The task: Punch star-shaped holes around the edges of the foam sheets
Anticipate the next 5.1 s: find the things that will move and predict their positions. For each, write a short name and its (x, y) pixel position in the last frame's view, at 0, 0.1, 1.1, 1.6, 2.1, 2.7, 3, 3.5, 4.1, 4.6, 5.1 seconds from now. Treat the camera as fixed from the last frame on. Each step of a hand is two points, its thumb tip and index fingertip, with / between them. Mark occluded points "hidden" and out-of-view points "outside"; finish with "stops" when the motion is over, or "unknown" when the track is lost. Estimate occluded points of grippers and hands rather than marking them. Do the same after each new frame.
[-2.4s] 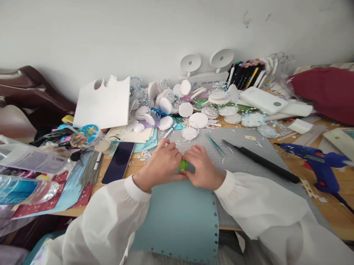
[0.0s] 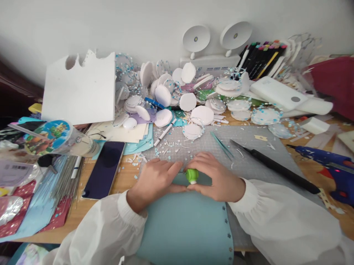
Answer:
small green craft punch: (192, 176) (192, 175) (188, 178) (188, 176) (188, 177) (197, 156) (201, 153) (204, 153) (204, 152) (197, 169) (194, 175)
left hand: (191, 191)/(180, 167) (192, 194)/(179, 168) (195, 190)/(181, 175) (194, 189)/(179, 176) (190, 188)/(178, 175) (187, 180)/(178, 176) (187, 182)/(185, 179) (185, 181)/(193, 171) (184, 176)/(180, 170) (182, 177)/(178, 181) (178, 177)/(176, 182)
right hand: (189, 185)/(187, 174) (188, 185)/(188, 174) (188, 180)/(187, 179) (186, 180)/(186, 176) (186, 183)/(186, 175) (197, 161)/(192, 157) (208, 149)/(189, 155) (211, 147)/(190, 153) (204, 158)/(198, 147) (193, 180)/(190, 167) (191, 186)/(188, 173)

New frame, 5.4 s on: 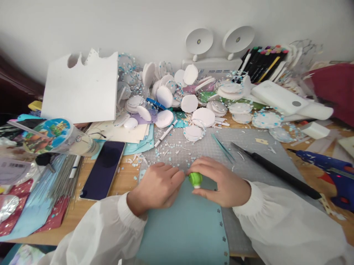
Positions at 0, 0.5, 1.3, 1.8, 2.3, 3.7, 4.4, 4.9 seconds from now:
small green craft punch: (195, 179) (195, 180) (191, 183) (190, 184) (195, 178) (190, 185) (195, 181) (192, 189)
light blue foam sheet: (183, 220) (182, 221) (179, 224) (179, 225) (176, 224) (171, 225) (168, 224) (165, 221)
left hand: (178, 181)/(177, 185) (177, 182)/(177, 185) (198, 198)/(183, 179) (198, 198)/(179, 184) (198, 205)/(183, 171) (197, 198)/(177, 186) (195, 201)/(179, 178) (198, 200)/(182, 186)
right hand: (193, 190)/(188, 178) (191, 191)/(187, 176) (188, 187)/(189, 183) (188, 186)/(189, 184) (189, 190)/(188, 176) (187, 189)/(186, 185) (189, 189)/(189, 179) (190, 189)/(189, 187)

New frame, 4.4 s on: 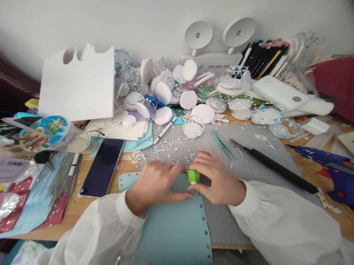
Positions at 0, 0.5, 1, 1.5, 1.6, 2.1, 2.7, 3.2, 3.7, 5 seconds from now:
small green craft punch: (193, 177) (190, 185) (190, 179) (191, 177) (191, 177) (194, 171) (204, 153) (208, 150) (215, 142) (209, 122)
light blue foam sheet: (166, 219) (163, 217) (164, 216) (165, 215) (165, 215) (165, 214) (164, 214) (164, 213) (172, 213) hidden
left hand: (193, 197)/(177, 174) (196, 196)/(180, 182) (197, 199)/(179, 176) (190, 188)/(177, 178) (190, 185)/(176, 178) (189, 181)/(177, 176) (188, 181)/(183, 175) (185, 181)/(183, 178) (172, 177)/(180, 172) unknown
right hand: (188, 185)/(188, 175) (189, 185)/(187, 183) (186, 187)/(186, 178) (185, 188)/(185, 176) (185, 188)/(185, 176) (189, 180)/(187, 169) (208, 147)/(190, 153) (212, 145)/(198, 148) (212, 146)/(207, 142) (193, 118)/(198, 130)

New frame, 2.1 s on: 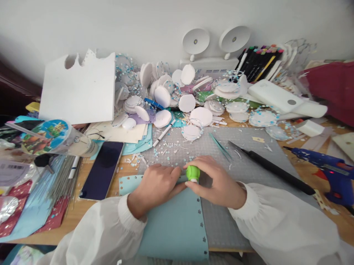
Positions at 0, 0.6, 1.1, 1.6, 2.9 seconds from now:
small green craft punch: (193, 173) (202, 156) (206, 152) (213, 144) (207, 126)
light blue foam sheet: (165, 217) (164, 217) (164, 216) (172, 215) hidden
left hand: (189, 183)/(176, 178) (187, 183)/(183, 178) (185, 183)/(182, 180) (171, 179)/(179, 174) unknown
right hand: (188, 183)/(186, 171) (206, 149)/(189, 155) (210, 148)/(196, 151) (210, 148)/(206, 144) (191, 121)/(196, 133)

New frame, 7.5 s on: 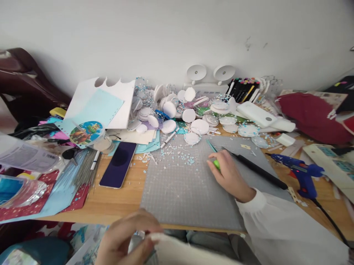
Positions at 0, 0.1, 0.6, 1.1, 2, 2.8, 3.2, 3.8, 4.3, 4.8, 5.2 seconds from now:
cream foam sheet: (191, 253) (210, 240) (195, 222) (196, 229) (196, 227) (199, 228) (199, 226) (195, 228) (185, 225) (180, 227) (179, 230)
left hand: (156, 236)/(160, 235) (154, 213)/(154, 215) (164, 189)/(159, 194) (167, 191)/(175, 177) (175, 200)/(187, 185) (183, 202)/(189, 185) (198, 210)/(202, 188) (179, 210)/(177, 184) (177, 202)/(172, 179) (191, 212)/(188, 184) (196, 216)/(190, 187)
right hand: (209, 163)/(208, 159) (207, 166)/(206, 162) (255, 181)/(242, 167) (201, 190)/(191, 188) (200, 192)/(188, 188) (218, 201)/(209, 189) (212, 203)/(202, 187) (226, 212)/(217, 193) (221, 216)/(212, 198) (221, 216)/(211, 199) (246, 165)/(245, 155)

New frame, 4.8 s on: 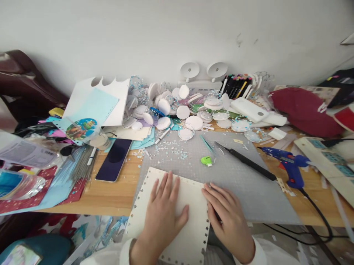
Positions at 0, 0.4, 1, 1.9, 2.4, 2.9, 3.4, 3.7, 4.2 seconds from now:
black utility knife: (246, 160) (244, 160) (242, 203) (233, 183) (221, 179) (232, 199) (232, 186) (241, 189) (253, 222)
left hand: (182, 203)/(179, 177) (186, 206)/(181, 180) (194, 205)/(185, 177) (193, 204)/(184, 178) (192, 205)/(185, 178) (185, 219)/(188, 184) (185, 223)/(184, 182) (199, 217)/(185, 182) (202, 197)/(188, 189)
right hand: (210, 206)/(201, 191) (236, 158)/(235, 149) (245, 209)/(231, 193) (227, 189)/(213, 181) (217, 183)/(202, 177) (235, 204)/(224, 191) (239, 193)/(228, 178) (250, 196)/(236, 180) (263, 228)/(244, 209)

